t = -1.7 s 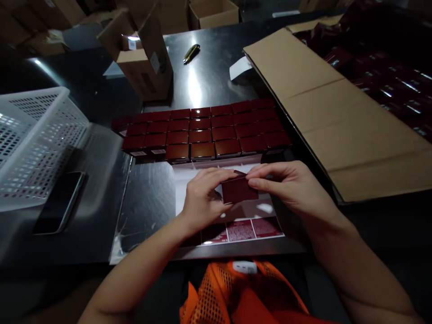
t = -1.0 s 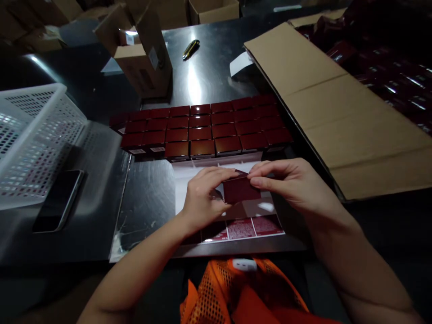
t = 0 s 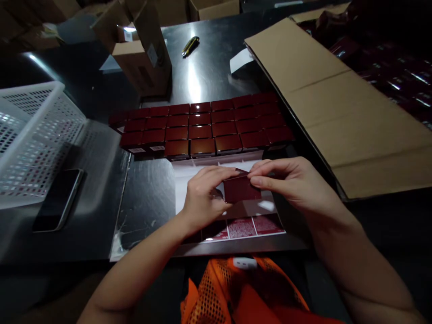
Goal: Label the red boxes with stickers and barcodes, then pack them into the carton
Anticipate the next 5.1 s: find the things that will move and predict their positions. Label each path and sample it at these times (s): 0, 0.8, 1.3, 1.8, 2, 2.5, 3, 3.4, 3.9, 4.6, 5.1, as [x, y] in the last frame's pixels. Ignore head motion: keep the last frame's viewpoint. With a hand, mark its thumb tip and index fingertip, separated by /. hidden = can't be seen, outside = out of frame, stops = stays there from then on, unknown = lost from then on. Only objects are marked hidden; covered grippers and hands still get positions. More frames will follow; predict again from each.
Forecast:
small glossy red box: [240, 186] [239, 186] [232, 182] [256, 128] [139, 137] [155, 154] stops
white sticker backing sheet: [228, 205] [228, 205] [228, 205] [229, 193] [232, 201] [230, 193] [228, 206] [226, 201] [247, 198] [252, 199] [260, 211]
dark red sticker: [242, 189] [241, 189] [233, 183] [243, 122] hidden hidden hidden hidden hidden hidden hidden
dark red sticker: [191, 236] [191, 236] [191, 236] [191, 236] [191, 236] [191, 236] [191, 236] [191, 236] [191, 236] [211, 246] hidden
left hand: [239, 194]/[242, 174] [242, 195]/[241, 174] [245, 201]/[233, 169] [260, 234]/[260, 202] [265, 245]/[261, 212] [260, 233]/[256, 217] [220, 201]/[219, 180] [191, 243]/[194, 222] [215, 251]/[212, 224] [215, 251]/[212, 232] [232, 251]/[224, 221]
right hand: [250, 182]/[250, 177] [246, 180]/[247, 178] [266, 163]/[278, 129] [263, 155]/[271, 99] [154, 155]/[137, 130] [165, 160]/[162, 134] [260, 253]/[252, 213] [262, 250]/[253, 217] [221, 254]/[215, 230] [226, 255]/[221, 253] unknown

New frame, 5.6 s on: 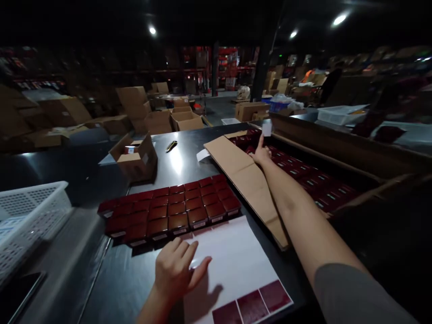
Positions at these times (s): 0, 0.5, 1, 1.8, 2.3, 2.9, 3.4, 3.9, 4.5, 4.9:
small glossy red box: hidden [230, 164] [198, 230] [201, 244] [194, 246] [188, 243] [198, 244] [200, 247] stops
dark red sticker: [267, 128] [253, 148] [228, 184] [223, 181] [222, 198] [212, 195] [206, 242] [206, 249] stops
left hand: [206, 255]/[201, 246] [193, 240]/[188, 226] [202, 252]/[189, 219] [199, 255]/[186, 226] [203, 253]/[190, 232] [204, 255]/[183, 231] [199, 245]/[193, 236] [195, 246]/[195, 237] [199, 247]/[196, 237] [202, 248]/[196, 238]
right hand: [249, 154]/[264, 135] [229, 172]/[258, 140] [198, 246]/[228, 196] [208, 248]/[226, 192] [212, 223]/[224, 200] [213, 243]/[222, 201] [215, 230]/[217, 227] [209, 237]/[210, 237] stops

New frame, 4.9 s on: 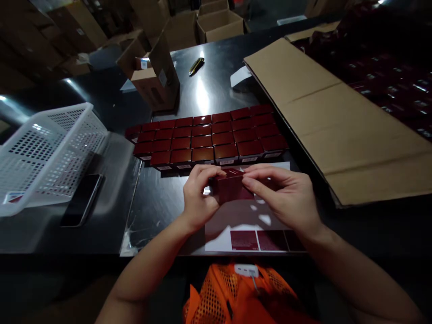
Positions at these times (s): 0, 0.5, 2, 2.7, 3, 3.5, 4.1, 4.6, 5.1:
small glossy red box: [231, 186] [225, 178] [243, 196] [246, 201] [244, 201] [250, 205] stops
dark red sticker: [234, 189] [225, 177] hidden hidden hidden hidden hidden hidden hidden
dark red sticker: [244, 240] [244, 240] [360, 199] [268, 177] [283, 221] [254, 211] stops
left hand: [231, 187]/[225, 177] [243, 201]/[222, 172] [252, 219]/[236, 185] [237, 207]/[248, 190] [247, 210]/[239, 192] [240, 208]/[244, 196] stops
right hand: [244, 180]/[245, 180] [281, 217]/[287, 191] [278, 255]/[345, 242] [254, 231]/[300, 204] [299, 216]/[313, 213] [265, 204]/[268, 201] stops

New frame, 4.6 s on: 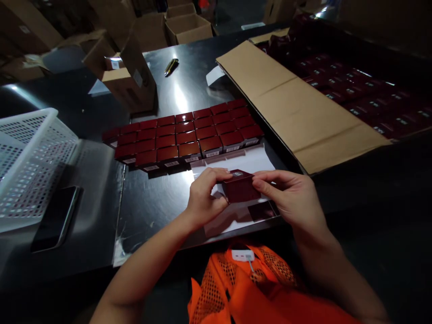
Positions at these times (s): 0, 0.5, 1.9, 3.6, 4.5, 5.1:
small glossy red box: [239, 185] [239, 185] [248, 194] [126, 165] stops
dark red sticker: [242, 190] [241, 190] [248, 205] hidden hidden hidden
dark red sticker: [261, 211] [261, 211] [261, 211] [261, 211] [261, 211] [263, 224]
left hand: [229, 191]/[233, 179] [231, 191]/[232, 179] [241, 204]/[243, 188] [231, 178]/[229, 175] [253, 237]/[257, 201] [250, 235]/[258, 197]
right hand: [249, 182]/[252, 179] [249, 181]/[252, 178] [251, 209]/[244, 169] [172, 149]/[164, 115] [270, 218]/[265, 205] [277, 222]/[275, 226]

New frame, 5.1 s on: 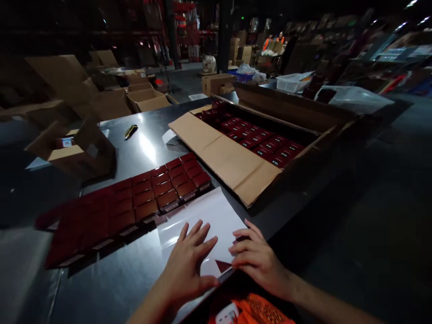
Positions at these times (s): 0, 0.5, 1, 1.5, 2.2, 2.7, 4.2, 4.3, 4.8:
small glossy red box: hidden hidden [196, 106] [165, 208] [166, 229] [172, 221] [179, 222] stops
white sticker backing sheet: [205, 245] [201, 233] [196, 237] [190, 241] stops
dark red sticker: [224, 265] [202, 81] [197, 79] [165, 145] [185, 176] [178, 183] [184, 224] stops
left hand: [217, 284]/[217, 236] [217, 256]/[216, 233] unknown
right hand: [233, 259]/[232, 263] [210, 119]/[202, 93] [196, 114]/[194, 90] [175, 223]/[160, 170] [185, 228]/[180, 194] [176, 232]/[186, 187] [183, 216]/[185, 212] stops

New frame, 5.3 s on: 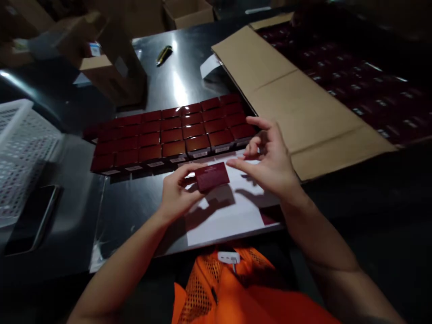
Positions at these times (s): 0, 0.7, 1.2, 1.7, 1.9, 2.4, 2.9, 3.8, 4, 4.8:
small glossy red box: [212, 177] [223, 195] [226, 196] [226, 197] [230, 198] [230, 201] [231, 201] [231, 199] [231, 199] [226, 189]
dark red sticker: [271, 215] [255, 215] [254, 216] [296, 143] [263, 156] [233, 206] [233, 204] [233, 201] [232, 201] [229, 190]
left hand: [212, 187]/[206, 169] [234, 215]/[223, 184] [237, 217]/[224, 187] [237, 215]/[221, 181] [232, 214]/[230, 186] [228, 208]/[231, 185] [232, 207]/[233, 188] [231, 207]/[233, 188] [237, 209]/[233, 188] [218, 206]/[215, 176]
right hand: [230, 162]/[245, 120] [262, 218]/[258, 204] [266, 219]/[261, 216] [241, 210]/[288, 166] [247, 212]/[274, 175] [243, 197]/[246, 194] [237, 194]/[240, 194] [237, 193]/[239, 193] [236, 193]/[239, 193] [238, 221]/[254, 176]

